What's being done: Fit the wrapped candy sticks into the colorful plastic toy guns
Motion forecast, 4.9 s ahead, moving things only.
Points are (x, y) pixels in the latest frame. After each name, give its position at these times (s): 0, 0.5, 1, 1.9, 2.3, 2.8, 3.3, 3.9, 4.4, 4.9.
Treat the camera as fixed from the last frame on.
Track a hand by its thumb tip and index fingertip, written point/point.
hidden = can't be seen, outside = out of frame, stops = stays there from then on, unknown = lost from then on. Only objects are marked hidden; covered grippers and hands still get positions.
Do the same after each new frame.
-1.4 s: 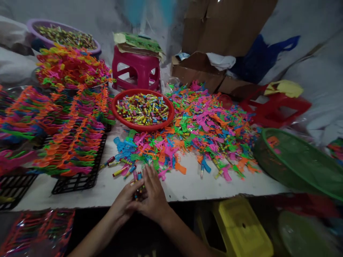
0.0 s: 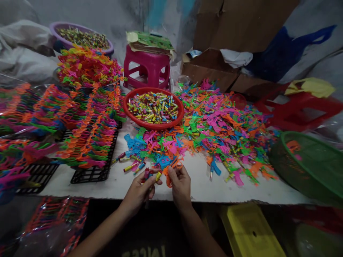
bunch of wrapped candy sticks: (151, 176) (155, 181) (148, 177) (149, 172) (150, 173) (147, 170) (151, 172) (152, 171) (139, 171) (145, 172)
pink toy gun: hidden hidden hidden (170, 160) (166, 166) (198, 136) hidden hidden hidden hidden
green toy gun: hidden hidden hidden hidden hidden hidden hidden (167, 166) (151, 175) (167, 163)
left hand: (156, 175)/(158, 170) (161, 184)/(163, 187) (157, 175)/(156, 173) (155, 171)/(155, 170) (156, 173)/(158, 177) (154, 170)/(155, 169) (155, 172)/(158, 171) (159, 170)/(160, 167) (150, 168)/(150, 167) (153, 170)/(155, 168)

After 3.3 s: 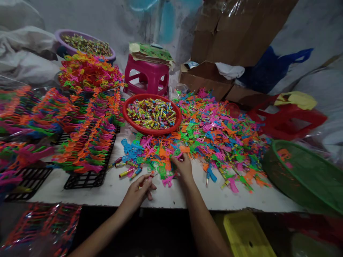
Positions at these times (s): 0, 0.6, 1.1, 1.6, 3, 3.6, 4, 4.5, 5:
bunch of wrapped candy sticks: (147, 178) (149, 177) (136, 177) (142, 178) (146, 184) (149, 180) (142, 179) (143, 182) (149, 186)
green toy gun: hidden (164, 172) (148, 181) (164, 169) hidden hidden hidden hidden hidden
blue toy gun: hidden hidden hidden hidden hidden (189, 159) (150, 170) (153, 175) (162, 181)
pink toy gun: hidden hidden hidden hidden hidden hidden (156, 173) (162, 178) (166, 184)
left hand: (152, 178)/(155, 177) (156, 176)/(157, 173) (147, 174)/(147, 173) (150, 175)/(151, 174) (151, 188)/(149, 173) (154, 180)/(153, 173) (154, 174)/(150, 175) (155, 177)/(155, 177) (158, 187)/(159, 185)
right hand: (172, 157)/(177, 160) (171, 163)/(171, 168) (163, 184)/(161, 167) (166, 172)/(164, 186) (209, 137)/(209, 135) (187, 165)/(184, 168) (162, 184)/(156, 171) (162, 177)/(162, 178) (163, 186)/(164, 173)

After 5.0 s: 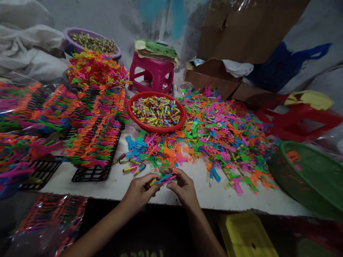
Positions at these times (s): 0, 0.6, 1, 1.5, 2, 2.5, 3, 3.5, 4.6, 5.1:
bunch of wrapped candy sticks: (152, 183) (153, 186) (152, 188) (147, 179) (145, 177) (156, 175) (158, 182) hidden hidden hidden
blue toy gun: (166, 178) (165, 184) (165, 185) (155, 174) (151, 172) (166, 172) (165, 171) hidden hidden hidden
pink toy gun: (169, 181) (173, 188) (173, 187) (165, 176) (164, 174) (171, 172) (173, 172) hidden hidden hidden
bunch of wrapped candy sticks: (133, 168) (133, 168) (133, 168) (133, 168) (133, 168) (133, 168) (133, 168) (135, 168) (145, 181) (144, 177)
left hand: (162, 183)/(163, 181) (160, 188)/(164, 182) (160, 188)/(164, 183) (157, 176)/(156, 177) (159, 175)/(155, 178) (160, 176)/(162, 171) (162, 183)/(164, 180) (134, 169)/(134, 161) (142, 184)/(138, 181) (155, 180)/(153, 180)
right hand: (166, 183)/(168, 170) (173, 191)/(171, 185) (173, 187)/(171, 184) (173, 175)/(177, 162) (162, 181)/(162, 172) (169, 170)/(167, 176) (165, 176)/(161, 178) unknown

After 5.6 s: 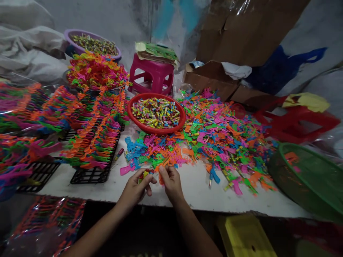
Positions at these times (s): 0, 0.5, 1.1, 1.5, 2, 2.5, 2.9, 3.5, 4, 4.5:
bunch of wrapped candy sticks: (144, 176) (152, 180) (150, 176) (151, 173) (140, 170) (150, 174) (151, 176) (148, 188) (149, 177) (152, 175)
orange toy gun: hidden hidden (173, 161) (168, 164) (157, 169) (170, 168) (165, 170) hidden hidden hidden
pink toy gun: hidden hidden hidden (174, 167) (167, 169) (167, 175) (164, 167) (203, 139) hidden hidden
orange toy gun: hidden hidden hidden hidden hidden hidden hidden hidden (183, 153) (167, 172)
left hand: (154, 174)/(153, 171) (159, 180)/(158, 183) (154, 174)/(156, 172) (157, 173)/(158, 172) (151, 167)/(150, 164) (157, 173)/(158, 174) (157, 173)/(158, 181) (157, 183)/(155, 170) (154, 177)/(154, 169) (158, 175)/(160, 169)
right hand: (162, 166)/(165, 174) (162, 173)/(160, 180) (184, 149)/(185, 150) (176, 156)/(179, 160) (168, 173)/(167, 170) (169, 166)/(166, 174) (165, 170)/(162, 178) (208, 134)/(202, 137) (176, 153)/(176, 157) (165, 171)/(161, 177)

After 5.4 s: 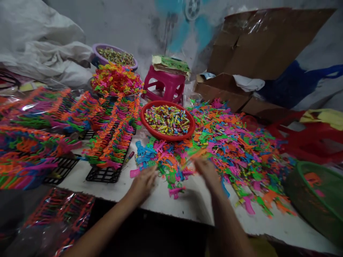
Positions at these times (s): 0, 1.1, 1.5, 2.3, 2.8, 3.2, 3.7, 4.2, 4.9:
bunch of wrapped candy sticks: (152, 173) (144, 159) (165, 175) (155, 175) (165, 179) (164, 183) (155, 175) (159, 175) (160, 175)
pink toy gun: hidden (193, 171) (176, 181) hidden hidden hidden hidden hidden hidden
orange toy gun: hidden hidden (180, 167) (181, 174) (177, 179) (194, 164) hidden hidden hidden
green toy gun: hidden hidden hidden hidden hidden hidden (173, 174) (186, 168) (173, 179)
left hand: (156, 173)/(160, 166) (148, 160)/(145, 150) (172, 177)/(169, 176) (164, 173)/(164, 177) (170, 181)/(170, 182) (170, 184)/(168, 181) (162, 175)/(159, 170) (163, 175)/(162, 173) (168, 174)/(166, 174)
right hand: (201, 154)/(203, 162) (197, 167)/(198, 170) (180, 174)/(180, 179) (183, 173)/(181, 173) (177, 176)/(177, 180) (198, 161)/(199, 165) (171, 175)/(175, 168) (191, 172)/(188, 172) (178, 179)/(176, 187)

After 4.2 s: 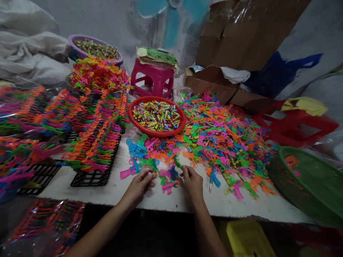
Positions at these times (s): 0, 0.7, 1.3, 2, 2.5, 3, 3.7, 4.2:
bunch of wrapped candy sticks: (151, 173) (151, 173) (156, 177) (161, 181) hidden hidden hidden hidden
green toy gun: (178, 163) (164, 176) (169, 172) (172, 174) (232, 125) hidden hidden hidden
handful of wrapped candy sticks: hidden hidden hidden hidden hidden hidden (175, 110) (176, 168)
left hand: (154, 173)/(154, 171) (158, 171)/(157, 172) (160, 178)/(161, 173) (164, 182)/(167, 180) (142, 175)/(145, 166) (153, 180)/(152, 166) (147, 174)/(149, 166) (164, 177)/(163, 167)
right hand: (182, 167)/(180, 168) (169, 175)/(168, 183) (169, 170)/(166, 171) (169, 173)/(167, 176) (236, 128)/(227, 131) (153, 124)/(157, 116) (172, 108)/(175, 107) (178, 152)/(179, 154)

